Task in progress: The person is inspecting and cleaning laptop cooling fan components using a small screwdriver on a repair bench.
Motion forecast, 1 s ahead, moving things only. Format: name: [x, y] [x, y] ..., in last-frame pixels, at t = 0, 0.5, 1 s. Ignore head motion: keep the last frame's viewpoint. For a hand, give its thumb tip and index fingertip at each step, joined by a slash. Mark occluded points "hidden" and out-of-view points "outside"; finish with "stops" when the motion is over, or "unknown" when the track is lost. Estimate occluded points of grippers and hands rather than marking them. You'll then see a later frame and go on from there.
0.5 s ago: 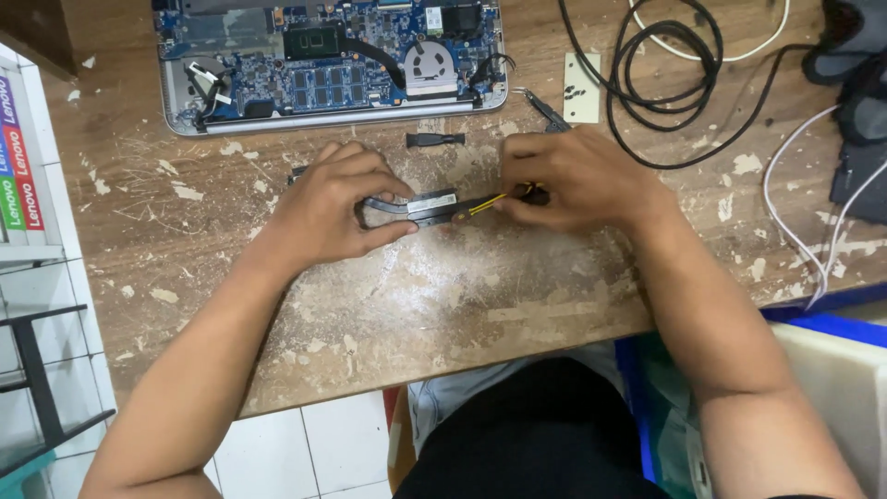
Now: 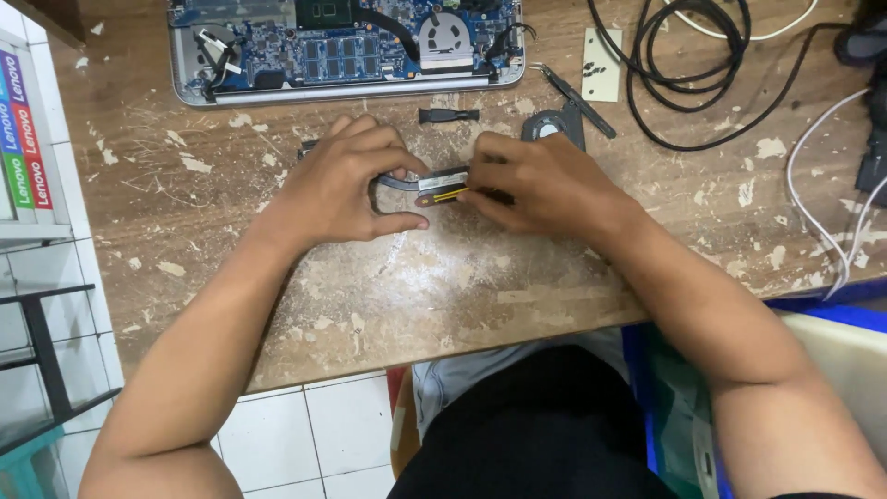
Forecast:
small yellow and black screwdriver-like tool: [463, 193] [464, 184] [497, 174]
left hand: [422, 224]/[420, 175] [428, 223]/[419, 174] [371, 145]/[363, 133]
right hand: [467, 198]/[479, 198] [464, 191]/[481, 187] [490, 181]/[508, 176]

